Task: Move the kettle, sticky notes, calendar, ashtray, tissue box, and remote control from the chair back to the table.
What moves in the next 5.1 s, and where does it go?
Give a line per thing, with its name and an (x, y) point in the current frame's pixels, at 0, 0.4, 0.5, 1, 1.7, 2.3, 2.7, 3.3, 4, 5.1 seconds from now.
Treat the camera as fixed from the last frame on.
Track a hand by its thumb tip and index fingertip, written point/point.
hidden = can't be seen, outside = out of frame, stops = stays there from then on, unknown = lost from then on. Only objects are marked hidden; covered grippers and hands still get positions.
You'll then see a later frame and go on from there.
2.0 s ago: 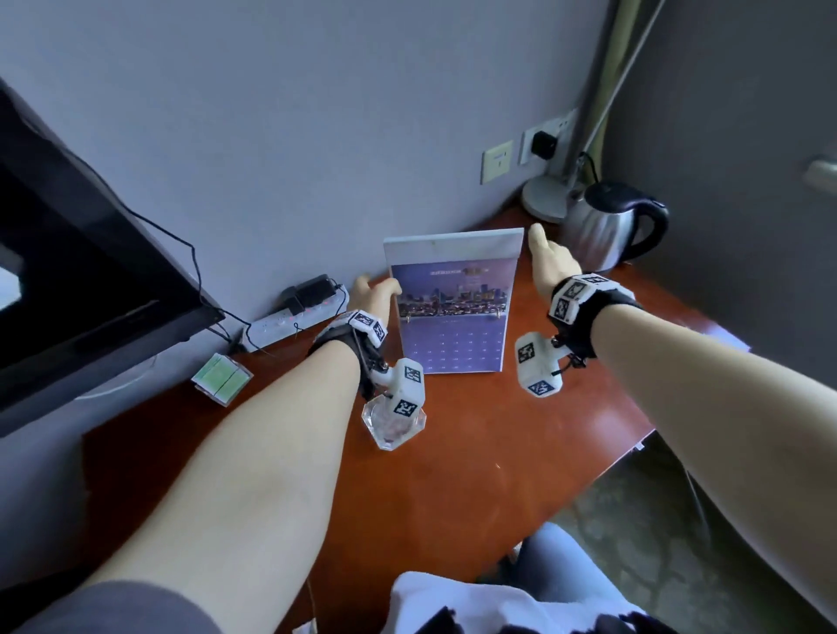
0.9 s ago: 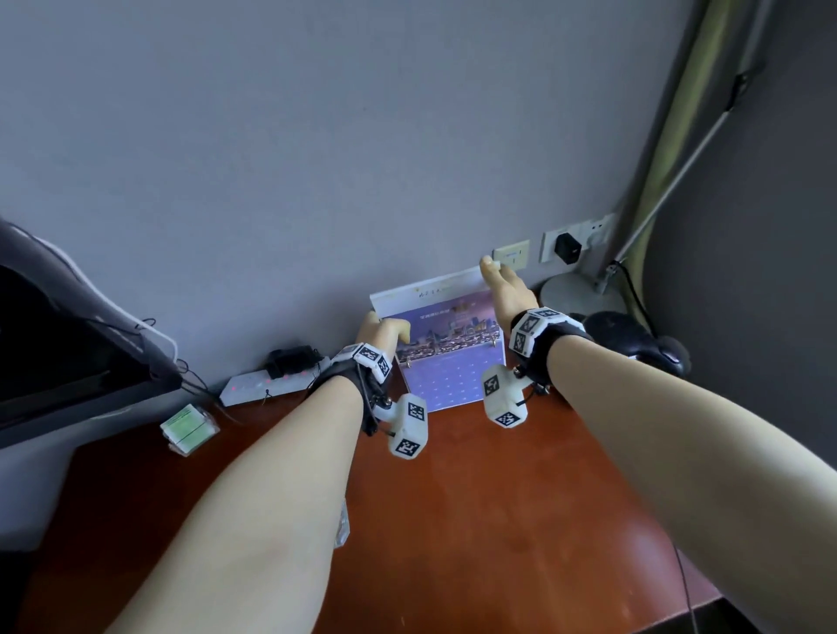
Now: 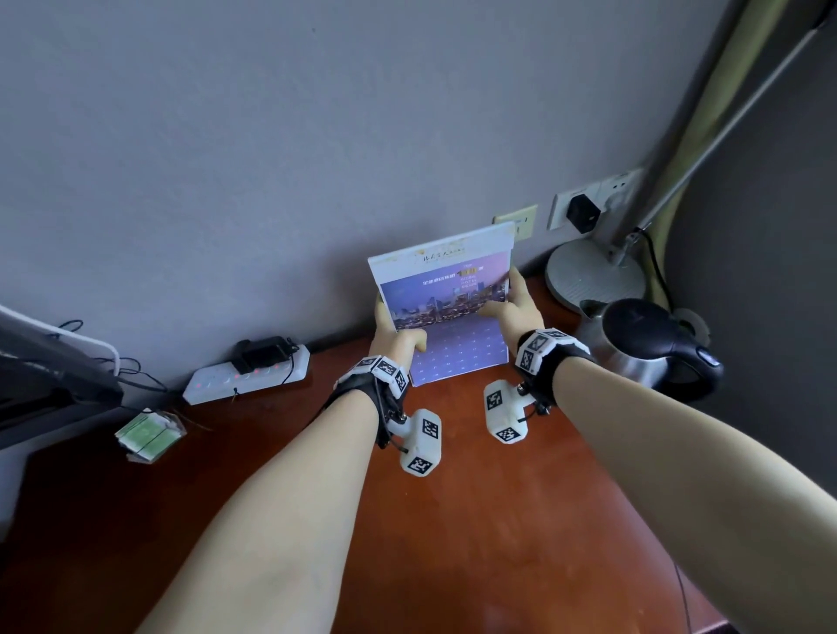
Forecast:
purple desk calendar: (449, 303) (483, 281) (493, 278) (496, 275) (513, 266) (523, 266) (451, 319) stops
clear glass ashtray: (314, 538) (314, 538) (314, 538) (314, 538) (314, 538) (314, 538) (314, 538) (314, 538) (291, 507) (214, 443)
left hand: (426, 344)/(402, 298) (461, 326)/(433, 276) (471, 321)/(439, 268) (477, 334)/(445, 281) (493, 330)/(464, 274) (478, 343)/(464, 299) (355, 444)/(360, 432) (250, 580)/(249, 576) (240, 526)/(255, 527) (178, 457)/(176, 461)
right hand: (480, 312)/(500, 267) (513, 282)/(529, 243) (521, 274)/(552, 238) (504, 323)/(549, 288) (508, 326)/(549, 287) (507, 340)/(540, 302) (464, 399)/(453, 402) (358, 518)/(359, 524) (295, 498)/(294, 505) (216, 440)/(226, 433)

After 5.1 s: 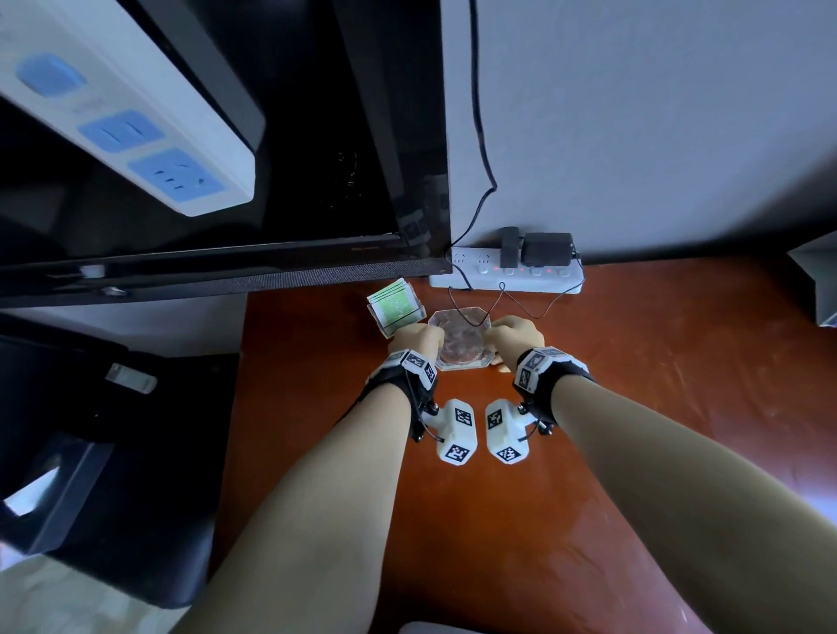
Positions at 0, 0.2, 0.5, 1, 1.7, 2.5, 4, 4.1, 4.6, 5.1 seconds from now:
black tissue box: (50, 494) (50, 494) (50, 494) (50, 494) (50, 494) (50, 494) (50, 494) (50, 494) (50, 494) (63, 475)
left hand: (438, 344)/(439, 347) (436, 341)/(434, 342) (437, 339)/(435, 339) (437, 339)/(432, 340) (440, 401)/(446, 398) outside outside outside (36, 505)/(8, 482) (83, 488)/(38, 455)
right hand: (483, 337)/(484, 331) (478, 335)/(481, 330) (478, 333)/(481, 326) (481, 332)/(484, 323) (509, 395)/(508, 396) outside outside outside (104, 434)/(112, 430) (123, 398)/(128, 375)

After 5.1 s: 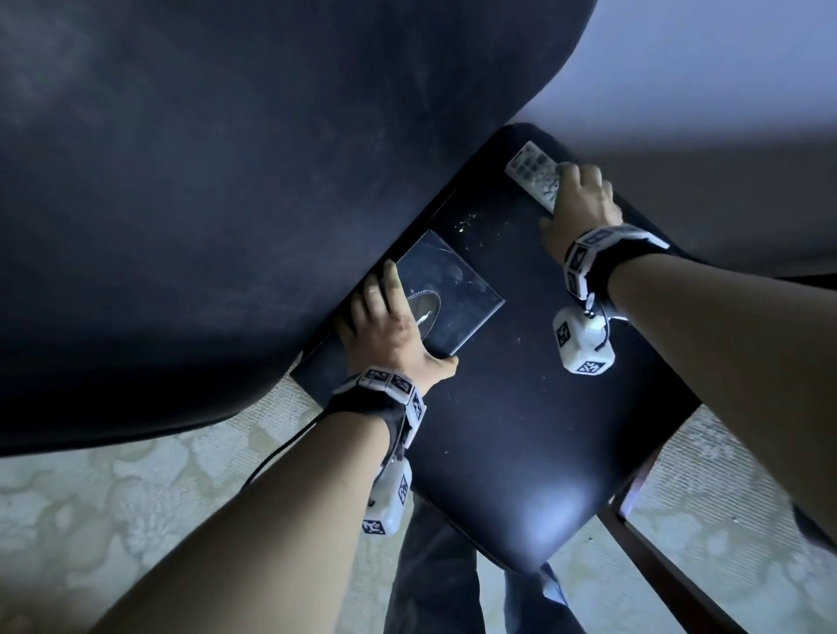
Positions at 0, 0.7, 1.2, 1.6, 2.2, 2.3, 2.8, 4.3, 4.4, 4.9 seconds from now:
black tissue box: (408, 318) (408, 319) (547, 390) hidden hidden hidden hidden hidden hidden outside
white remote control: (540, 178) (540, 226) (732, 293) hidden hidden hidden hidden outside outside outside
left hand: (455, 363)/(384, 267) (452, 366)/(388, 265) (582, 482)/(474, 300) unknown
right hand: (547, 226)/(565, 180) (546, 269)/(571, 224) (766, 370)/(807, 283) unknown

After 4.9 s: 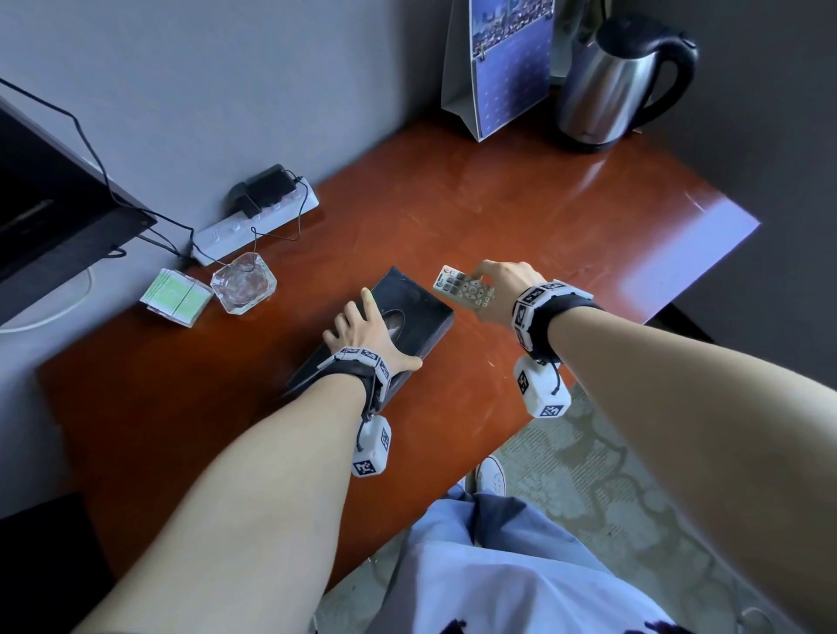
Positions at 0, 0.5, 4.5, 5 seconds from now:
black tissue box: (386, 331) (451, 363) stops
white remote control: (464, 288) (541, 223) hidden (549, 42)
left hand: (422, 363)/(362, 290) (507, 231)/(517, 229) unknown
right hand: (481, 311)/(473, 275) (555, 246)/(560, 223) unknown

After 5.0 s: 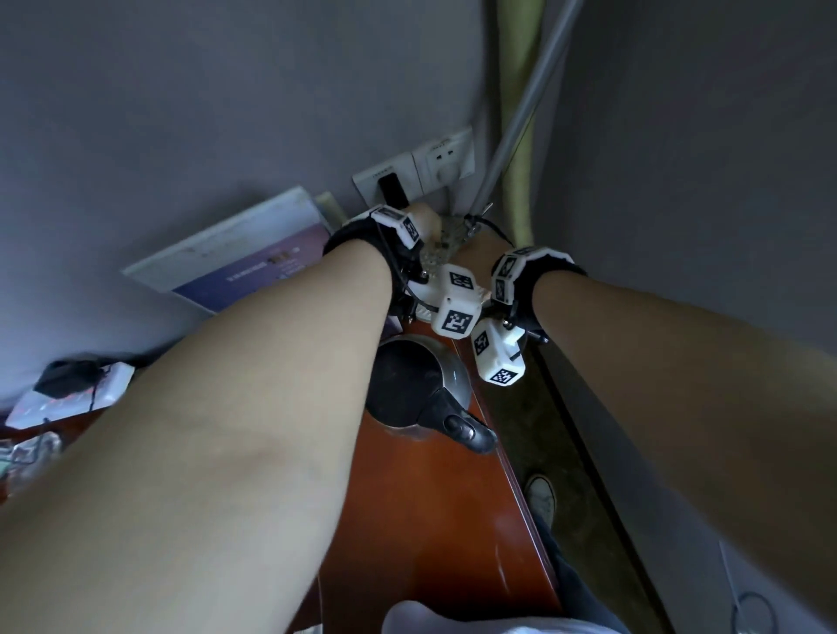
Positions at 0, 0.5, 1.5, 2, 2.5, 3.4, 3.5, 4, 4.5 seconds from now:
black tissue box: hidden hidden outside outside outside outside outside (113, 454) (102, 462)

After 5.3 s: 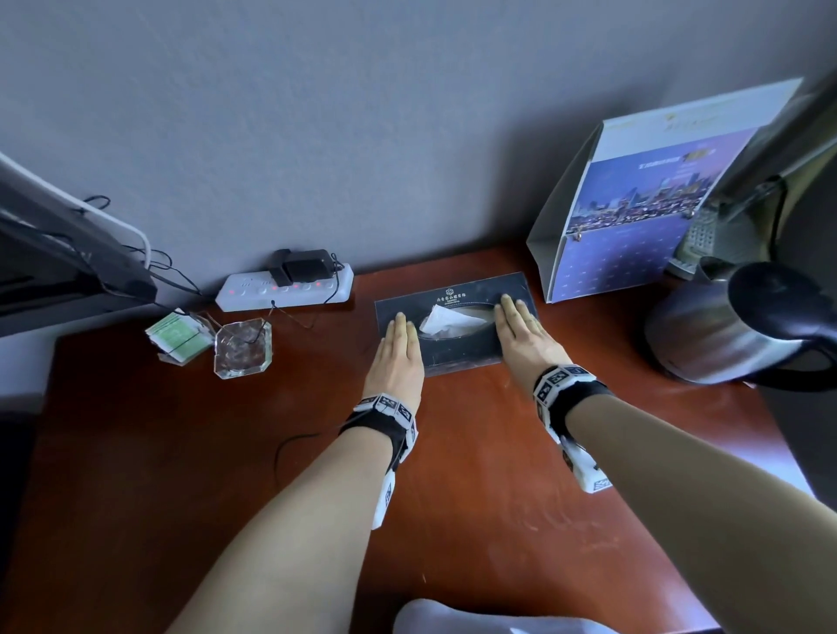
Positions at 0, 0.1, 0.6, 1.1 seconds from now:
black tissue box: (455, 323) (454, 319) (449, 285) (447, 272)
left hand: (406, 365)/(405, 318) (407, 364)/(405, 316) (403, 336)/(400, 282) (405, 324)/(400, 272)
right hand: (522, 348)/(502, 301) (522, 345)/(503, 296) (513, 311)/(495, 265) (512, 302)/(492, 255)

